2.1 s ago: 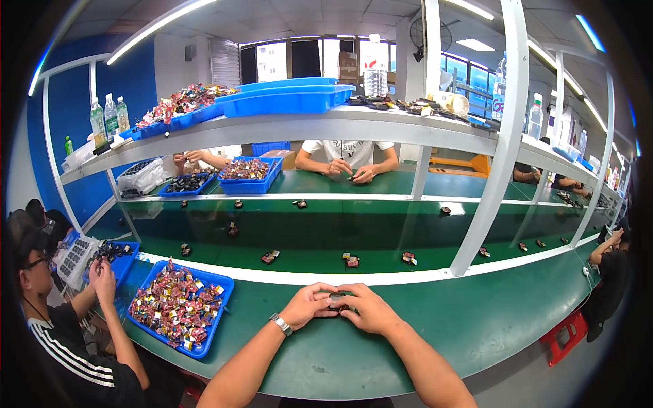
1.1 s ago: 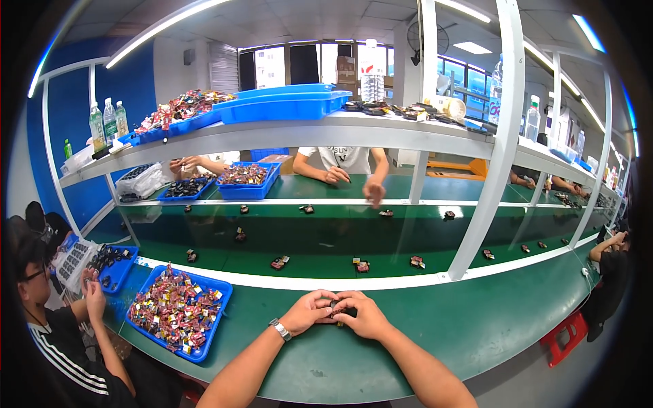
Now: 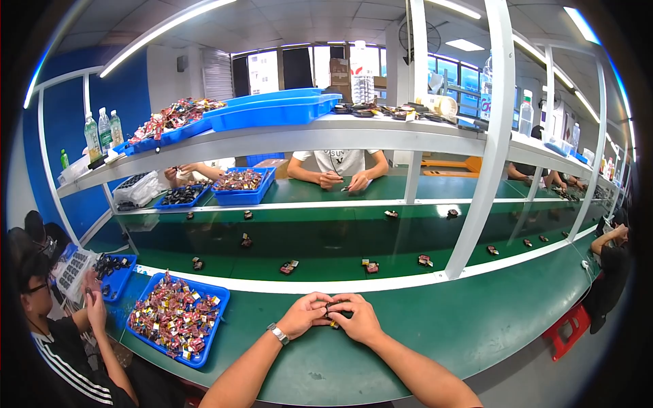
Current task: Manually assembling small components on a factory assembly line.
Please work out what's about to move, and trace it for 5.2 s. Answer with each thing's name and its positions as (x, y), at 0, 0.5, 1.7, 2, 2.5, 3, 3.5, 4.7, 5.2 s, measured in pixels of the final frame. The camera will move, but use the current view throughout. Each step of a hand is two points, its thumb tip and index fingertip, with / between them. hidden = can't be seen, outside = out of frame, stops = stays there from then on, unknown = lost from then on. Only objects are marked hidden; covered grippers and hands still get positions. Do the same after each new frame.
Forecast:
small black casing with red circuit board: (335, 312) (336, 310) (334, 306) (327, 304) (324, 302) (322, 298) (424, 262) stops
small black casing with red circuit board: (370, 267) (370, 267) (370, 267) (370, 267) (370, 267) (370, 267) (370, 267) (324, 308) (329, 305)
right hand: (333, 314)/(331, 309) (331, 312)/(328, 307) (331, 307)/(329, 300) (333, 310)/(332, 303) (333, 308)/(332, 302) (329, 308)/(327, 295) (402, 265)/(416, 251) (339, 313)/(336, 304) (338, 314)/(338, 310)

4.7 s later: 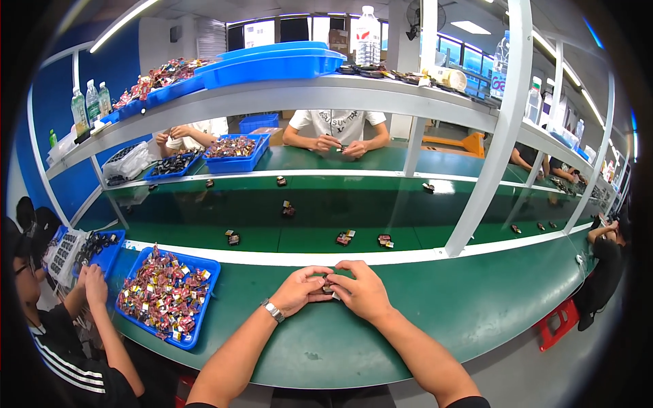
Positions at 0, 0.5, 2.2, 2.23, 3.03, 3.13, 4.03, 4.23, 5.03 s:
small black casing with red circuit board: (330, 287) (333, 283) (356, 282) (356, 282) (358, 278) (356, 278) (339, 281) (340, 282) (378, 238)
left hand: (324, 281)/(332, 273) (324, 279)/(329, 272) (319, 282)/(327, 273) (319, 282)/(327, 273) (322, 281)/(325, 273) (321, 280)/(323, 271) (322, 279)/(328, 271) (323, 279)/(328, 272) (323, 275)/(324, 262)
right hand: (336, 288)/(334, 279) (335, 289)/(336, 284) (329, 290)/(326, 283) (328, 290)/(326, 283) (327, 288)/(323, 281) (326, 288)/(322, 280) (331, 285)/(331, 278) (331, 284)/(331, 278) (355, 244)/(358, 236)

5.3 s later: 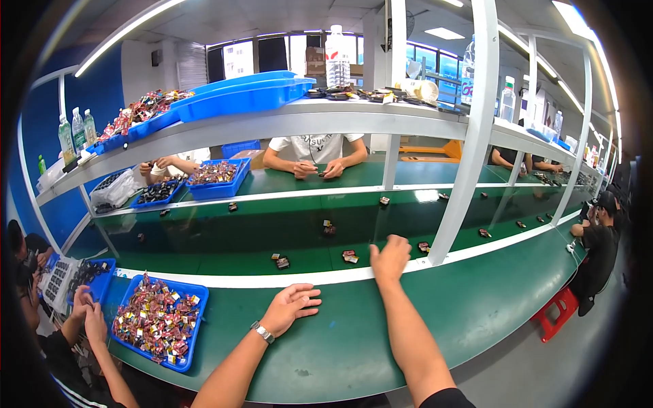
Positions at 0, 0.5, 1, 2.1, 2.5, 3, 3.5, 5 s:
small black casing with red circuit board: (377, 258) (371, 264) (270, 329) (300, 314) (304, 314) (312, 314) (316, 313) (311, 303)
right hand: (372, 247)/(389, 242) (373, 266)/(388, 250) (324, 314)/(315, 288) (324, 306)/(319, 299) (323, 309)/(321, 304) (322, 308)/(320, 304) (319, 308)/(317, 304) (318, 299)/(317, 294)

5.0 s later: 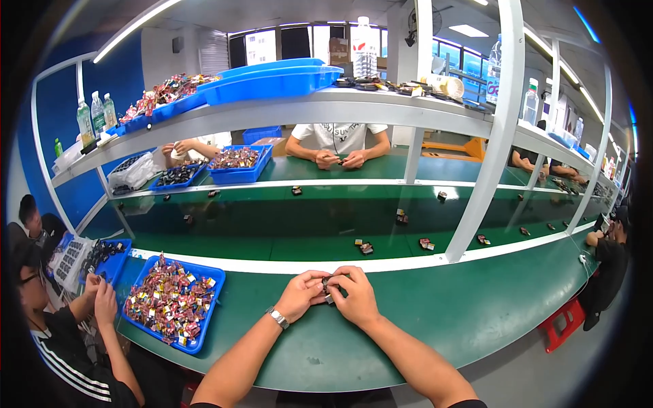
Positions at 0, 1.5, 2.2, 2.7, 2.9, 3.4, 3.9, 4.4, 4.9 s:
small black casing with red circuit board: (330, 289) (326, 284) (332, 246) stops
small black casing with red circuit board: (364, 247) (364, 247) (364, 247) (370, 252) (319, 293) (316, 279) (314, 265) (308, 281) (309, 281)
small black casing with red circuit board: (402, 217) (402, 217) (402, 217) (402, 217) (402, 217) (402, 217) (403, 210) (334, 323) (335, 341)
left hand: (321, 284)/(328, 276) (319, 282)/(322, 272) (319, 280)/(323, 271) (324, 283)/(330, 278) (324, 283)/(333, 280) (329, 287)/(338, 286) (326, 284)/(337, 281) (318, 278)/(324, 273) (316, 279)/(319, 274)
right hand: (332, 288)/(332, 282) (324, 290)/(325, 279) (379, 249)/(389, 237) (380, 260)/(392, 241) (343, 297)/(346, 268) (422, 227)/(435, 218) (422, 220)/(432, 211) (350, 332)/(341, 303) (366, 261)/(386, 243)

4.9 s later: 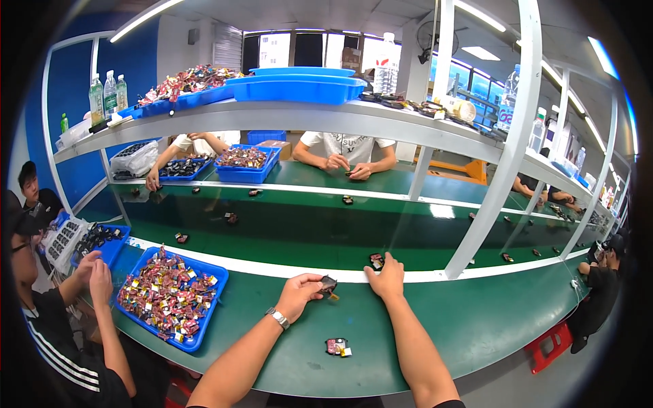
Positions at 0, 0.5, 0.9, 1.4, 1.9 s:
left hand: (319, 283)/(323, 279) (323, 288)/(327, 275) stops
right hand: (368, 270)/(389, 254) (338, 296)/(334, 280) (335, 299)/(333, 293) (333, 303)/(332, 300) (331, 297)/(330, 292)

